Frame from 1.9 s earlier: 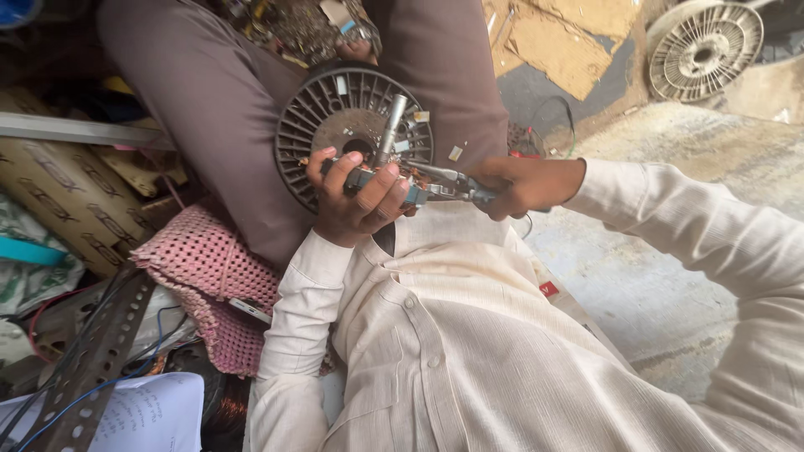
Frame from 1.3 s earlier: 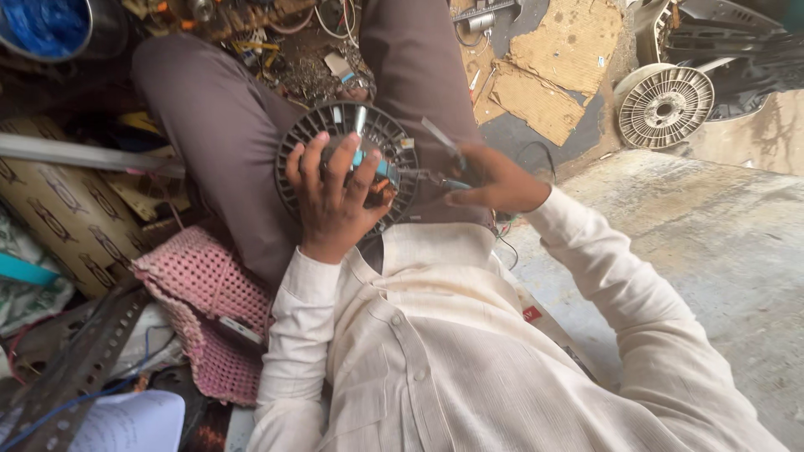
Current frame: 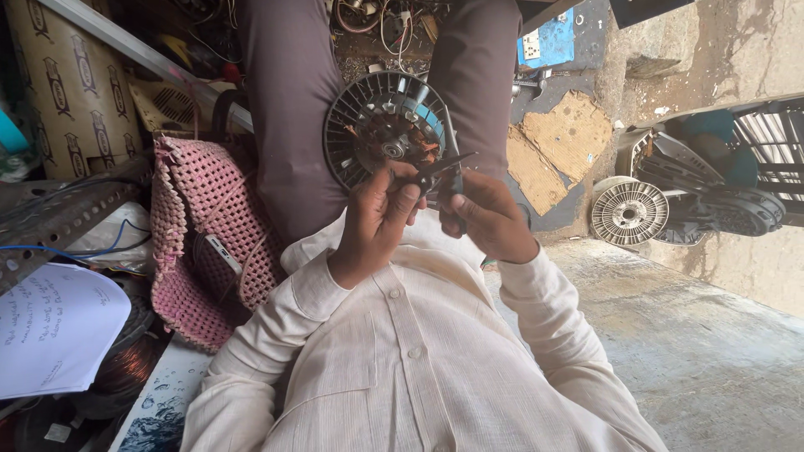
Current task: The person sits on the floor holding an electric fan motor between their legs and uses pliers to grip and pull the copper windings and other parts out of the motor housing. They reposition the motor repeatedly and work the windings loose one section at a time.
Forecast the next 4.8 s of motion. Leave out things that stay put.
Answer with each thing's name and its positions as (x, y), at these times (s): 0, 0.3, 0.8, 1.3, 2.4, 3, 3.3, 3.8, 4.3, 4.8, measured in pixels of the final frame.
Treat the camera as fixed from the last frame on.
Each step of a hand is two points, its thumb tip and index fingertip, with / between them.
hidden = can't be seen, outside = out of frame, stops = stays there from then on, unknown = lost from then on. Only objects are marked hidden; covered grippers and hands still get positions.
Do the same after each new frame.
blue-handled needle-nose pliers: (431, 180) (433, 177) (435, 176) (438, 175) (455, 167) (434, 169) (434, 165) (436, 160) (430, 158) (445, 158)
left hand: (415, 188)/(418, 184) (420, 189)/(413, 184) (427, 190)/(417, 184) (430, 187)/(421, 180) (434, 191)/(436, 169) (431, 189)/(433, 162) (430, 187)/(431, 167) (436, 189)/(437, 166) (435, 189)/(432, 153) (443, 191)/(443, 162)
right hand: (456, 197)/(433, 179) (452, 196)/(433, 177) (449, 200)/(446, 166) (453, 197)/(450, 173) (466, 190)/(479, 161) (451, 182)/(447, 164) (446, 182)/(445, 160) (439, 183)/(445, 158) (439, 179)/(438, 158) (450, 180)/(456, 158)

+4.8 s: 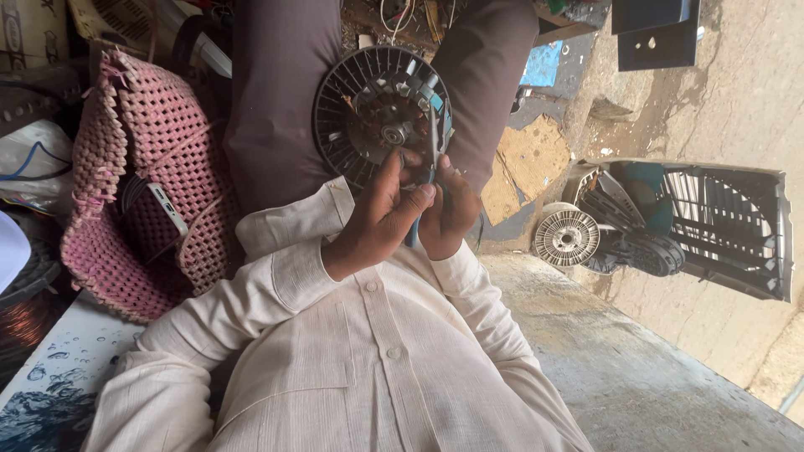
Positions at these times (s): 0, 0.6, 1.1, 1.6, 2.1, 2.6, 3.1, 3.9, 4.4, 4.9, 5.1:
blue-handled needle-nose pliers: (436, 156) (434, 170) (418, 178) (412, 185) (411, 194) (417, 198) (417, 195) (418, 198) (425, 230) (415, 244) (411, 235)
left hand: (430, 189)/(435, 159) (418, 163)/(402, 151) (408, 161)/(414, 153) (409, 170)/(413, 155) (407, 178)/(402, 157) (412, 179)/(405, 155) (410, 175)/(408, 155) (409, 182)/(405, 186) (396, 216)/(407, 193) (381, 246)/(397, 206) (385, 225)/(392, 181)
right hand: (433, 178)/(445, 158) (437, 193)/(436, 171) (447, 211)/(430, 179) (443, 207)/(405, 202) (447, 206)/(407, 211) (451, 202)/(413, 214) (452, 203)/(413, 213) (453, 212)/(418, 215) (421, 262)/(436, 250) (411, 266)/(445, 259) (430, 265)/(419, 264)

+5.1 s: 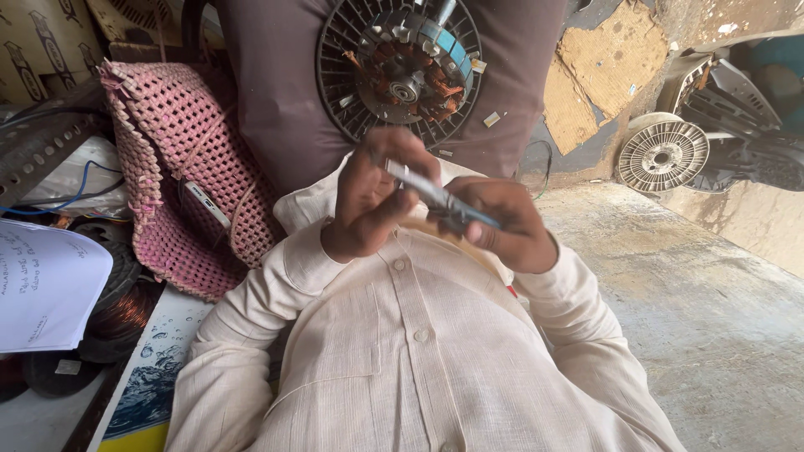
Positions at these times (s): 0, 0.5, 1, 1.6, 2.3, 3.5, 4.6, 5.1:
blue-handled needle-nose pliers: (443, 201) (443, 167) (487, 162) (478, 159) (465, 153) (473, 147) (448, 151) (452, 158)
left hand: (411, 195)/(414, 144) (430, 146)/(426, 122) (438, 133)/(426, 90) (442, 125)/(431, 102) (445, 135)/(419, 116) (457, 135)/(430, 105) (378, 59)/(388, 33) (379, 57)/(397, 43)
right hand: (467, 232)/(459, 229) (476, 182)/(438, 195) (507, 179)/(476, 190) (496, 164)/(469, 182) (467, 164)/(446, 162) (482, 199)/(451, 158) (473, 211)/(442, 178) (477, 222)/(454, 190)

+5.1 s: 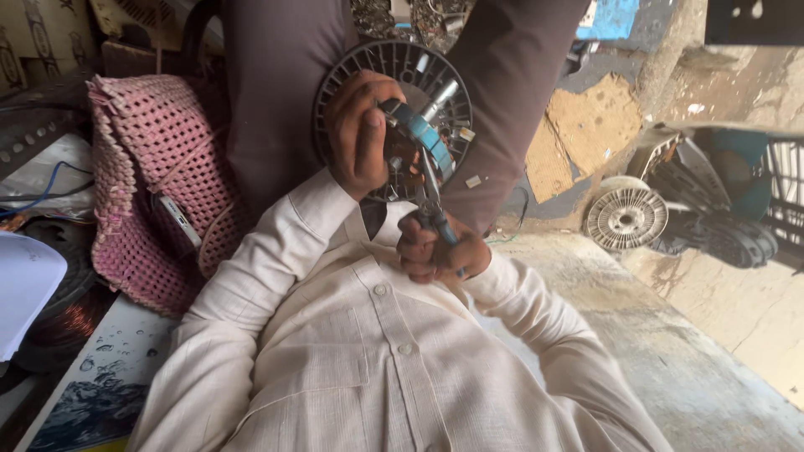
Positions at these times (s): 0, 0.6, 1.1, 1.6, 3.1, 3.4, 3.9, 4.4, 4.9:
blue-handled needle-nose pliers: (432, 207) (406, 210) (428, 193) (430, 181) (458, 183) (465, 184) (462, 172) (465, 162) (490, 179)
fan motor stator with copper windings: (412, 134) (407, 131) (398, 130) (403, 128) (425, 112) stops
left hand: (375, 113)/(396, 98) (409, 120)/(380, 86) (392, 117)/(394, 97) (430, 92)/(410, 89) (463, 69)/(419, 82) (464, 69)/(426, 81) (451, 52)/(417, 77) (452, 71)/(432, 79) (459, 51)/(422, 74)
right hand: (448, 272)/(430, 238) (419, 296)/(397, 259) (443, 248)/(417, 216) (436, 233)/(430, 214) (454, 217)/(442, 180) (475, 226)/(464, 208) (483, 222)/(457, 197) (459, 211)/(458, 191) (487, 197)/(486, 185)

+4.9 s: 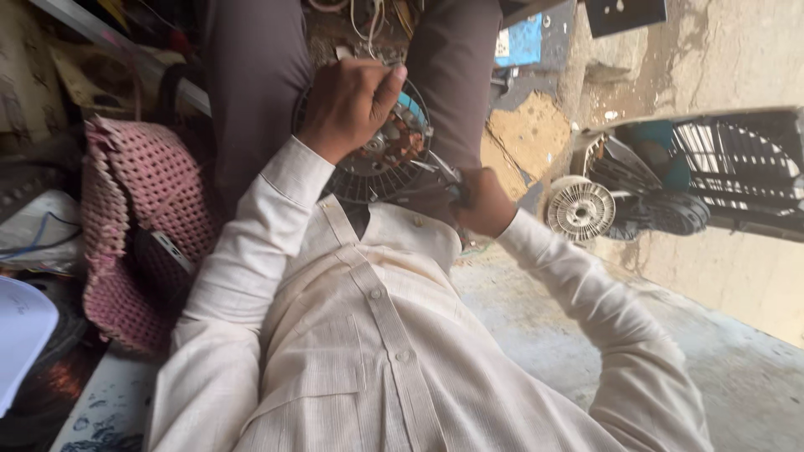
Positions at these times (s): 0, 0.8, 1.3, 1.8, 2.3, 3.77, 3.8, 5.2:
blue-handled needle-nose pliers: (454, 183) (401, 211) (407, 209) (403, 204) (397, 206) (430, 196) (431, 193) (420, 188)
left hand: (407, 68)/(379, 94) (395, 196)/(395, 179) (406, 197)/(404, 174) (400, 190)/(398, 165) (394, 189)/(387, 169) (401, 172)/(383, 146) (401, 172)/(384, 148) (423, 105)/(382, 108)
right hand: (455, 200)/(452, 189) (408, 255)/(394, 232) (429, 261)/(401, 238) (420, 256)/(390, 231) (391, 238)/(377, 231) (456, 232)/(414, 211) (457, 229)/(415, 209) (420, 210)/(420, 186)

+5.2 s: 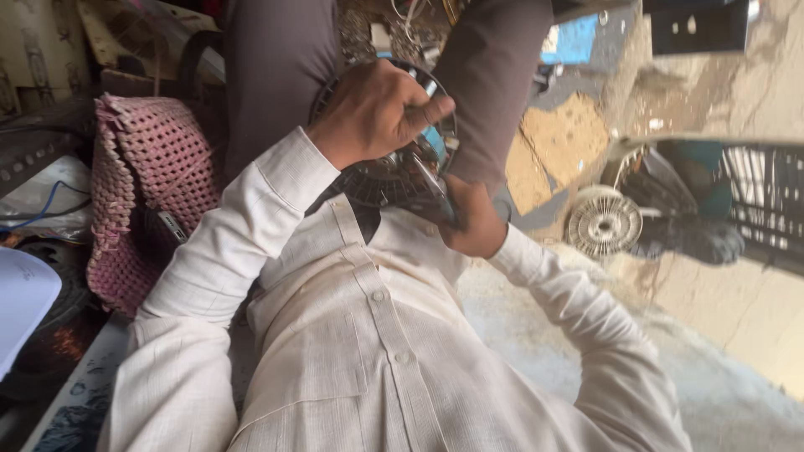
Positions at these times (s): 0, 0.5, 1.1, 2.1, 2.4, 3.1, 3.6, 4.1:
blue-handled needle-nose pliers: (438, 191) (455, 183) (440, 219) (440, 216) (440, 216) (432, 209) (420, 204) (428, 207)
left hand: (451, 110)/(409, 105) (441, 95)/(393, 115) (431, 211)/(433, 193) (434, 210)/(439, 189) (436, 209)/(435, 195) (427, 201)/(421, 192) (418, 194)/(413, 181) (428, 199)/(419, 174)
right hand: (435, 213)/(439, 188) (450, 211)/(443, 197) (444, 261)/(456, 244) (459, 269)/(427, 235) (457, 270)/(414, 226) (434, 262)/(411, 236) (434, 221)/(412, 216) (433, 259)/(415, 236)

